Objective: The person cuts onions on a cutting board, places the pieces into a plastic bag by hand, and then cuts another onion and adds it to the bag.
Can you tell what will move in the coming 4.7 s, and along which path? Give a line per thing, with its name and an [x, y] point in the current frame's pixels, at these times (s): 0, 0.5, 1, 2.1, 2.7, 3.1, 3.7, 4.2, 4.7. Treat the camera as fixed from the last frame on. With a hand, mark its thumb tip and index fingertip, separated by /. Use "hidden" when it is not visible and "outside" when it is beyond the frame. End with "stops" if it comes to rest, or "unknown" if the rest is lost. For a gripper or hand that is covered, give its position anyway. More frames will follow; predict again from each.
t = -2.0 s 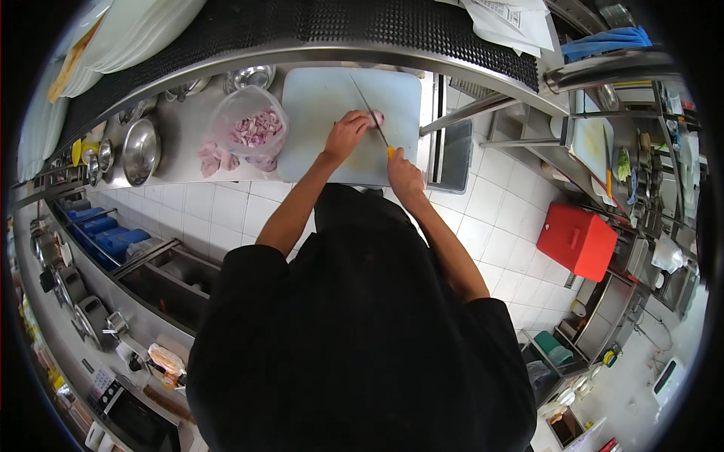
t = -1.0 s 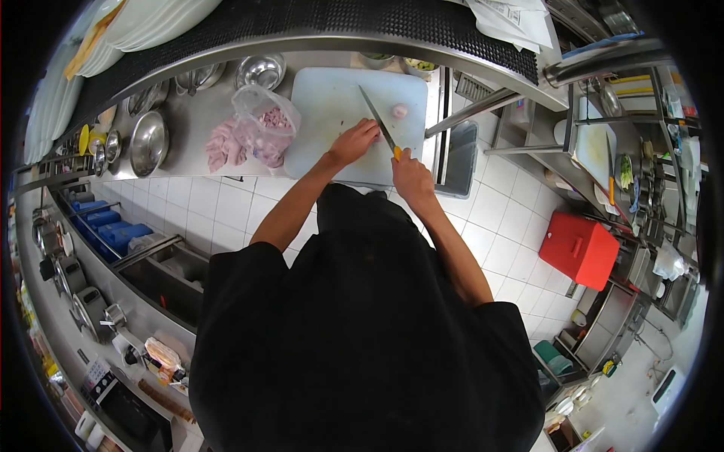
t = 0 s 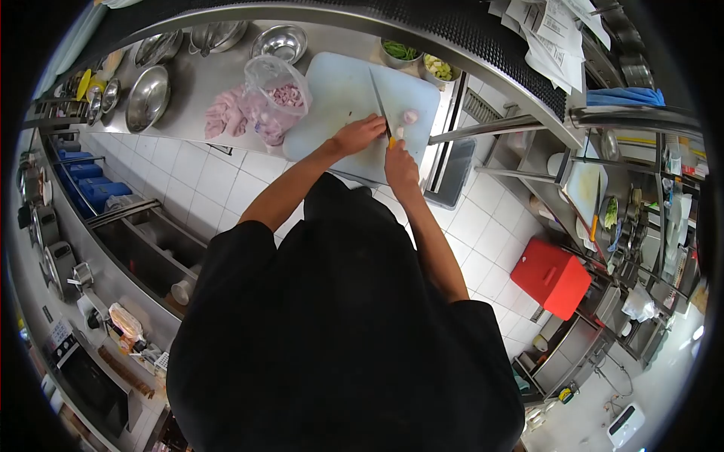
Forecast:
yellow-handled kitchen knife: [384, 113] [382, 113] [383, 116] [384, 122] [380, 118] [377, 119] [387, 113] [431, 109] [370, 126]
red onion half: [409, 116] [409, 116] [409, 116] [409, 116] [409, 116] [409, 116] [409, 116] [407, 105] [339, 121]
left hand: [376, 137]/[381, 133] [377, 135]/[381, 131] [376, 137]/[378, 133] [369, 140]/[376, 134] [368, 137]/[376, 134] [368, 137]/[377, 133] [374, 131]/[379, 124] [406, 114]/[408, 105] [350, 125]/[343, 117]
right hand: [388, 151]/[399, 151] [385, 151]/[397, 154] [384, 151]/[398, 153] [388, 159]/[400, 159] [383, 155]/[395, 157] [379, 158]/[393, 157] [392, 150]/[408, 150] [426, 146]/[441, 153] [376, 164]/[390, 165]

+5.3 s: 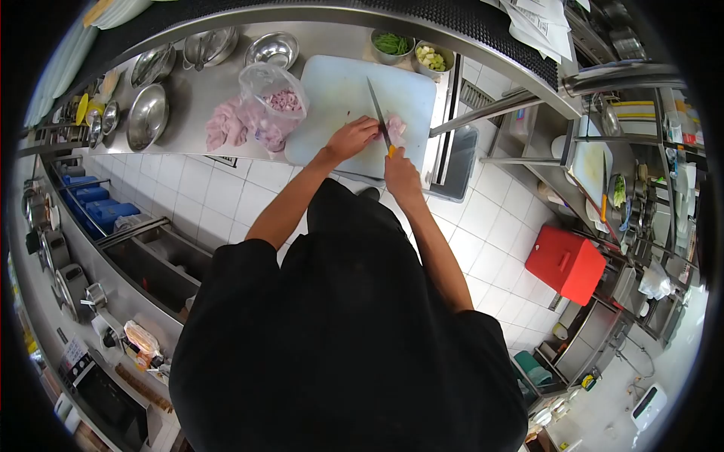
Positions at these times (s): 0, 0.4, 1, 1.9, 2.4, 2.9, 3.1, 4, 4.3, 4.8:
yellow-handled kitchen knife: [381, 120] [377, 114] [375, 115] [372, 115] [372, 114] [372, 111] [370, 114] [438, 144] [401, 108] [401, 105]
left hand: [372, 137]/[374, 134] [373, 138]/[375, 133] [369, 137]/[372, 132] [369, 137]/[372, 133] [367, 140]/[370, 135] [363, 135]/[367, 129] [380, 143]/[390, 126] [369, 121]/[377, 109] [308, 115]/[308, 103] [267, 93]/[259, 107]
right hand: [386, 158]/[399, 158] [382, 153]/[394, 153] [380, 153]/[393, 152] [376, 154]/[390, 152] [376, 151]/[388, 149] [375, 151]/[389, 149] [391, 156]/[405, 150] [447, 185]/[456, 186] [418, 147]/[425, 142] [393, 149]/[411, 135]

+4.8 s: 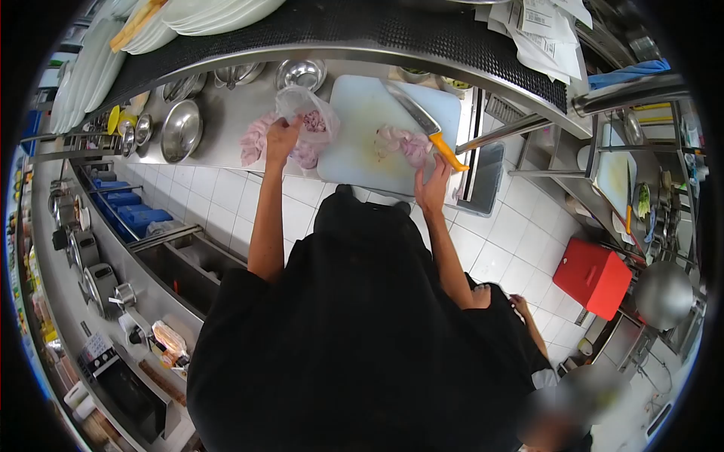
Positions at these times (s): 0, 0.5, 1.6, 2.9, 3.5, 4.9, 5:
pile of chopped red onion: [405, 145] [385, 133] [322, 111] [310, 125] stops
left hand: [298, 115]/[291, 127] [295, 156]/[294, 166] [275, 100]/[274, 103] [255, 142]/[264, 144] [280, 159]/[288, 162] [256, 143]/[262, 145] [257, 144]/[261, 144]
right hand: [421, 168]/[437, 154] [383, 136]/[404, 120] [317, 108]/[328, 108] [371, 128]/[379, 112] [377, 158]/[375, 149] [382, 151]/[387, 149] [382, 146]/[386, 145]

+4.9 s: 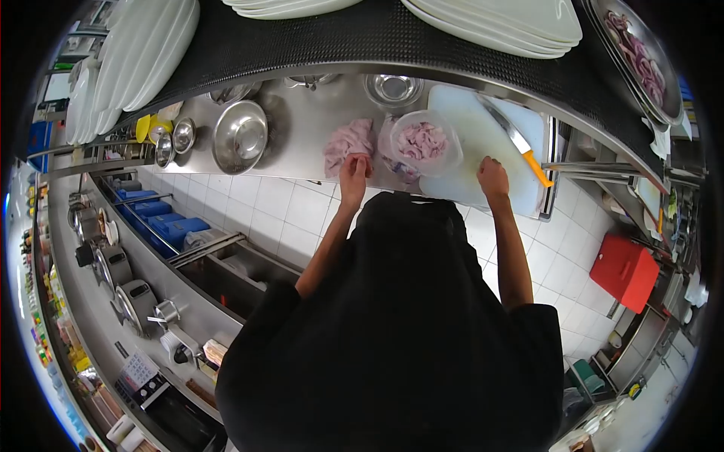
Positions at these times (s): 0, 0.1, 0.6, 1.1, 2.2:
left hand: [362, 157]/[369, 158] [364, 157]/[368, 157] [389, 168]/[370, 141] [390, 169]/[372, 139] [417, 101]/[434, 116]
right hand: [482, 167]/[485, 165] [484, 164]/[487, 163] [433, 140]/[426, 127] [427, 146]/[419, 126] [443, 156]/[450, 124]

